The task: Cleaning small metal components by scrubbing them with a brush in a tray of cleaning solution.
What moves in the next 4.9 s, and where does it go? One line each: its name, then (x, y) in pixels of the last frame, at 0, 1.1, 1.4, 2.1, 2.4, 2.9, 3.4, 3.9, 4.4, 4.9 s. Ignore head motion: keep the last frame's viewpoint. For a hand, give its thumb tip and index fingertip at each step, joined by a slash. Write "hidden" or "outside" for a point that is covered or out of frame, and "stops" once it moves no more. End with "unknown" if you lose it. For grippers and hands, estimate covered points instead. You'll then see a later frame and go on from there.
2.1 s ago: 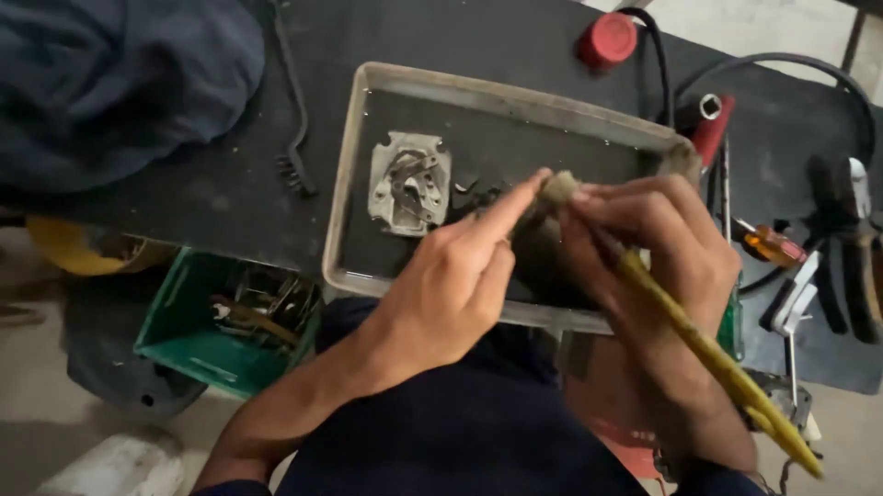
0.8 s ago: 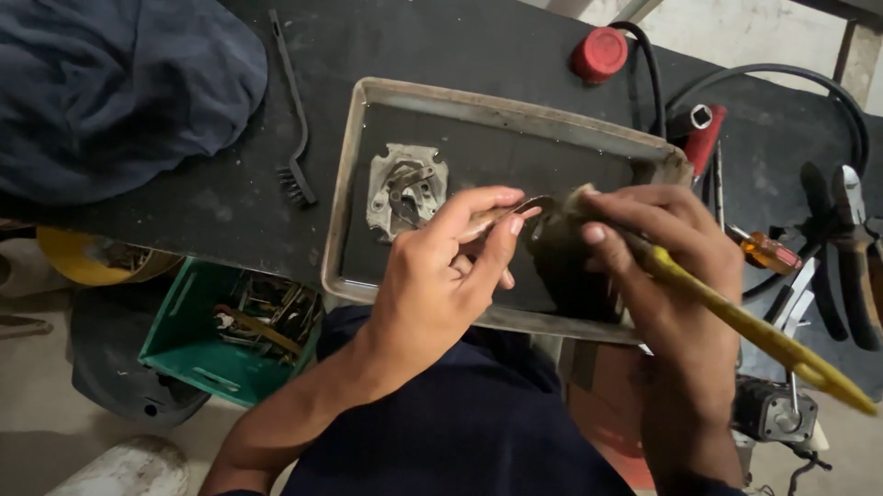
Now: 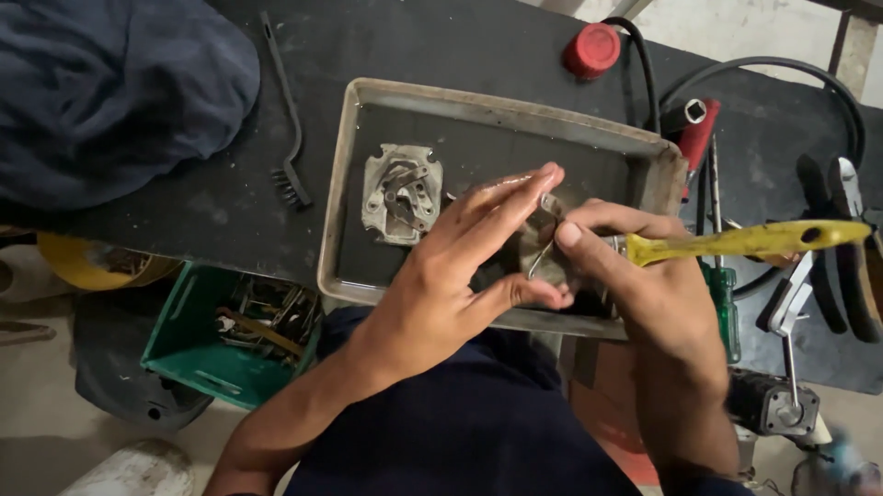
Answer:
yellow-handled paintbrush: (697, 247) (641, 324) (629, 336) (599, 353) (592, 359) (592, 369) (586, 364) (614, 328) (633, 337) (637, 338)
small curved metal strip: (544, 245) (514, 200) (516, 201) (518, 197) (510, 200) (515, 203) (505, 204) (510, 202) stops
left hand: (556, 295)/(541, 176) (486, 190)/(541, 157) (481, 193)/(540, 160) (480, 183)/(544, 160) (479, 184)/(544, 162) (475, 179)/(546, 166) (467, 181)/(535, 166) (466, 179)/(534, 166) (457, 173)/(543, 175) (469, 182)/(542, 185)
right hand: (558, 234)/(547, 244) (523, 264)/(519, 240) (511, 267)/(509, 250) (508, 274)/(505, 266) (489, 282)/(485, 249) (489, 282)/(508, 272) (483, 283)/(495, 267) (495, 266)/(509, 257) (495, 275)/(511, 263) (505, 277)/(520, 264)

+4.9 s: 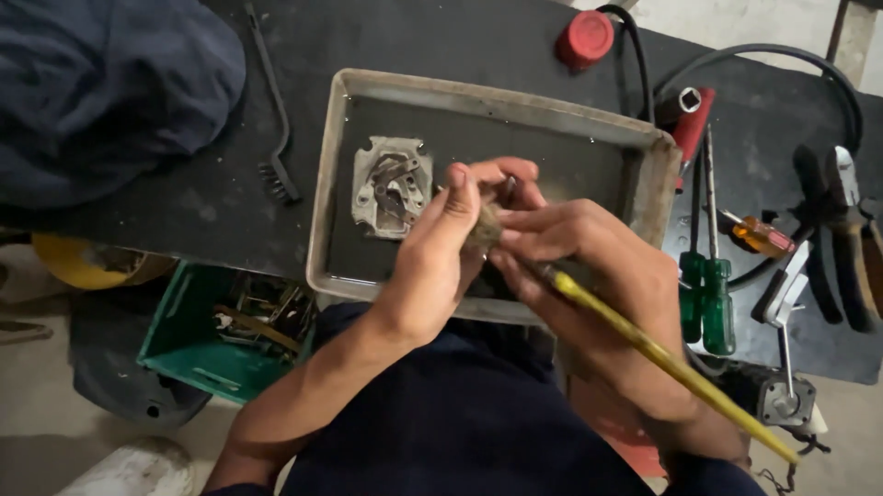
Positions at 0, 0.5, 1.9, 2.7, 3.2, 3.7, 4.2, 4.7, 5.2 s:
yellow-handled paintbrush: (628, 331) (615, 329) (675, 294) (688, 249) (659, 306) (661, 303) (662, 304) (641, 314) (625, 330)
small curved metal strip: (505, 193) (498, 191) (505, 204) (497, 189) (503, 202) (500, 211) (500, 216) (508, 180) (504, 194)
left hand: (458, 174)/(533, 177) (453, 172)/(523, 169) (477, 191)/(533, 148) (461, 175)/(522, 132) (472, 186)/(531, 139) (472, 188)/(529, 142) (473, 187)/(533, 147) (466, 183)/(529, 146) (465, 187)/(525, 151)
right hand: (494, 270)/(510, 257) (494, 265)/(510, 253) (556, 190)/(582, 195) (572, 204)/(587, 197) (541, 209)/(565, 206) (532, 214)/(551, 214) (540, 210)/(562, 215) (513, 242)/(527, 242) (502, 264)/(513, 261)

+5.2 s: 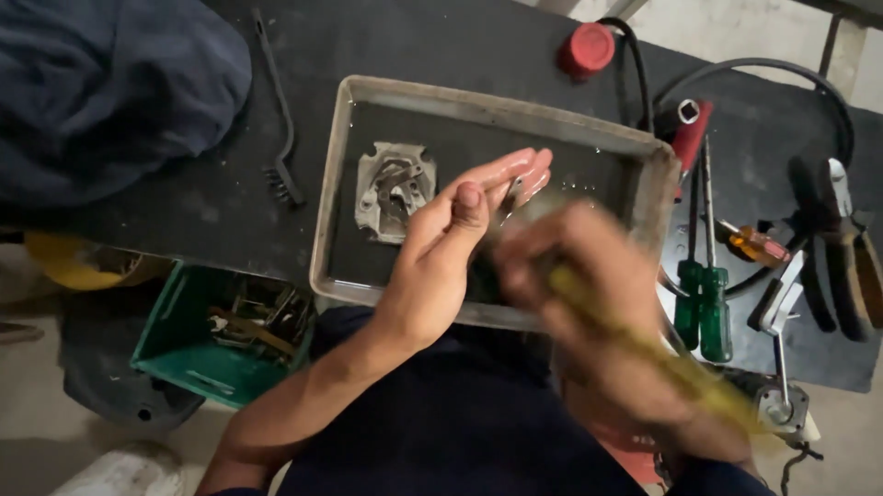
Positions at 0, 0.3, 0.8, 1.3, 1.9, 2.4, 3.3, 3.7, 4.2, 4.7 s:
yellow-handled paintbrush: (628, 336) (664, 306) (644, 318) (628, 335) (644, 306) (645, 301) (629, 332) (617, 335) (608, 324) (621, 329)
small curved metal strip: (509, 201) (506, 221) (514, 192) (513, 198) (511, 222) (511, 224) (511, 189) (513, 196) (498, 192) (506, 192)
left hand: (473, 194)/(530, 159) (485, 189)/(537, 154) (478, 196)/(535, 158) (480, 192)/(535, 160) (492, 192)/(541, 159) (493, 189)/(540, 158) (474, 190)/(529, 148) (457, 180)/(536, 165) (448, 182)/(521, 155) (451, 189)/(530, 164)
right hand: (506, 271)/(517, 268) (533, 224)/(558, 227) (524, 251)/(536, 244) (508, 264)/(516, 263) (551, 204)/(569, 206) (543, 203)/(568, 206) (503, 256)/(515, 246) (495, 256)/(513, 254) (491, 268)/(501, 261) (494, 263)/(499, 250)

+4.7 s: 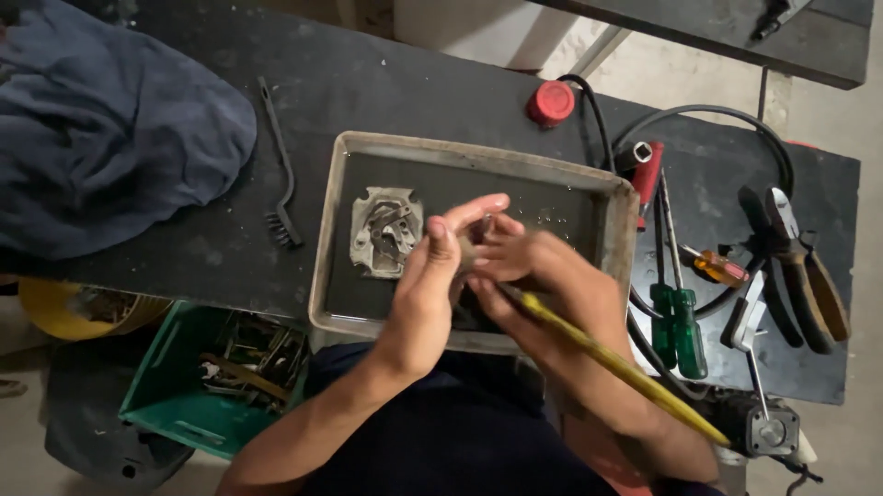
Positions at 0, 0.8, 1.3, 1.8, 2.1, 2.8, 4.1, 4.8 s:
yellow-handled paintbrush: (586, 342) (587, 340) (589, 343) (576, 356) (594, 363) (596, 359) (610, 349) (645, 321)
small curved metal strip: (483, 227) (480, 230) (480, 229) (483, 236) (482, 242) (474, 237) (475, 241) (466, 241)
left hand: (433, 226)/(503, 202) (432, 231)/(500, 201) (433, 227)/(502, 197) (439, 233)/(496, 200) (448, 230)/(502, 203) (439, 234)/(491, 196) (430, 223)/(483, 187) (421, 213)/(485, 189)
right hand: (473, 289)/(477, 277) (473, 287)/(484, 278) (472, 287)/(480, 277) (476, 302)/(486, 284) (472, 313)/(482, 306) (464, 315)/(473, 311) (507, 278)/(522, 267) (532, 270)/(543, 261)

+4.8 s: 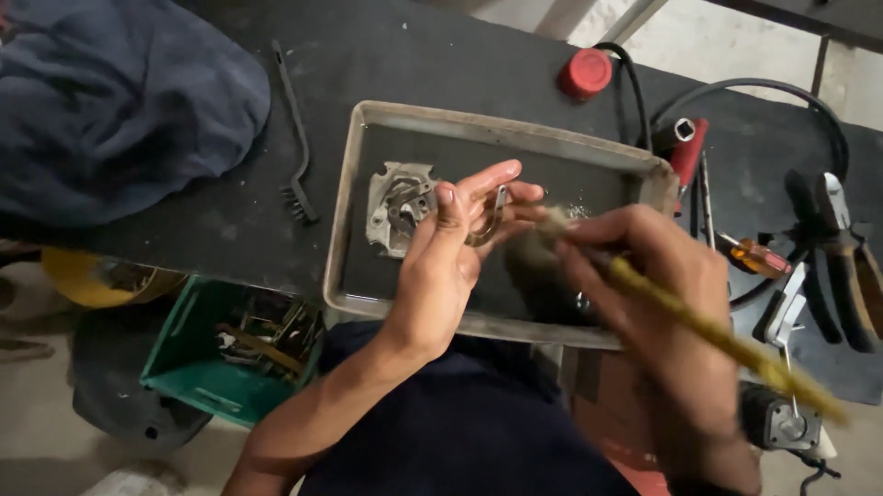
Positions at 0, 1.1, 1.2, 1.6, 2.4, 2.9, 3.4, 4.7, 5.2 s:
yellow-handled paintbrush: (686, 317) (681, 318) (694, 324) (667, 332) (678, 349) (681, 344) (671, 327) (660, 346) (650, 309)
small curved metal strip: (493, 223) (516, 225) (519, 226) (497, 236) (505, 244) (501, 238) (532, 195) (543, 215) (523, 212)
left hand: (446, 192)/(515, 167) (487, 212)/(529, 181) (496, 214)/(533, 182) (443, 195)/(519, 172) (466, 203)/(506, 210) (448, 198)/(525, 165) (493, 214)/(528, 167) (520, 229)/(546, 200) (504, 223)/(531, 192)
right hand: (561, 257)/(574, 248) (574, 225)/(591, 225) (589, 218)/(616, 225) (546, 253)/(558, 244) (558, 257)/(576, 258) (563, 249)/(579, 250) (585, 227)/(613, 224) (538, 260)/(558, 264) (537, 262)/(550, 249)

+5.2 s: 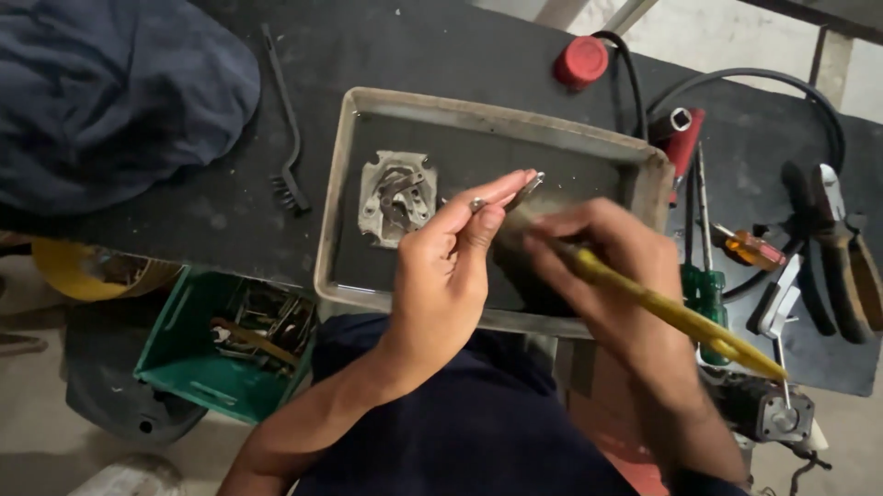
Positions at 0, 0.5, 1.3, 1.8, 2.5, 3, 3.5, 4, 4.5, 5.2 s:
yellow-handled paintbrush: (644, 296) (608, 297) (645, 270) (595, 257) (560, 271) (626, 269) (739, 303) (671, 316) (671, 318) (687, 314)
left hand: (496, 208)/(524, 177) (498, 206)/(525, 173) (496, 208)/(522, 171) (502, 208)/(528, 173) (503, 211)/(526, 175) (500, 214)/(526, 177) (503, 208)/(523, 178) (507, 213)/(530, 186) stops
right hand: (530, 249)/(544, 236) (524, 287)/(536, 278) (561, 271)/(564, 272) (536, 239)/(539, 227) (516, 260)/(532, 252) (569, 267)/(573, 261) (618, 220)/(632, 226) (561, 226)/(584, 227) (574, 211)/(597, 218) (568, 220)/(585, 231)

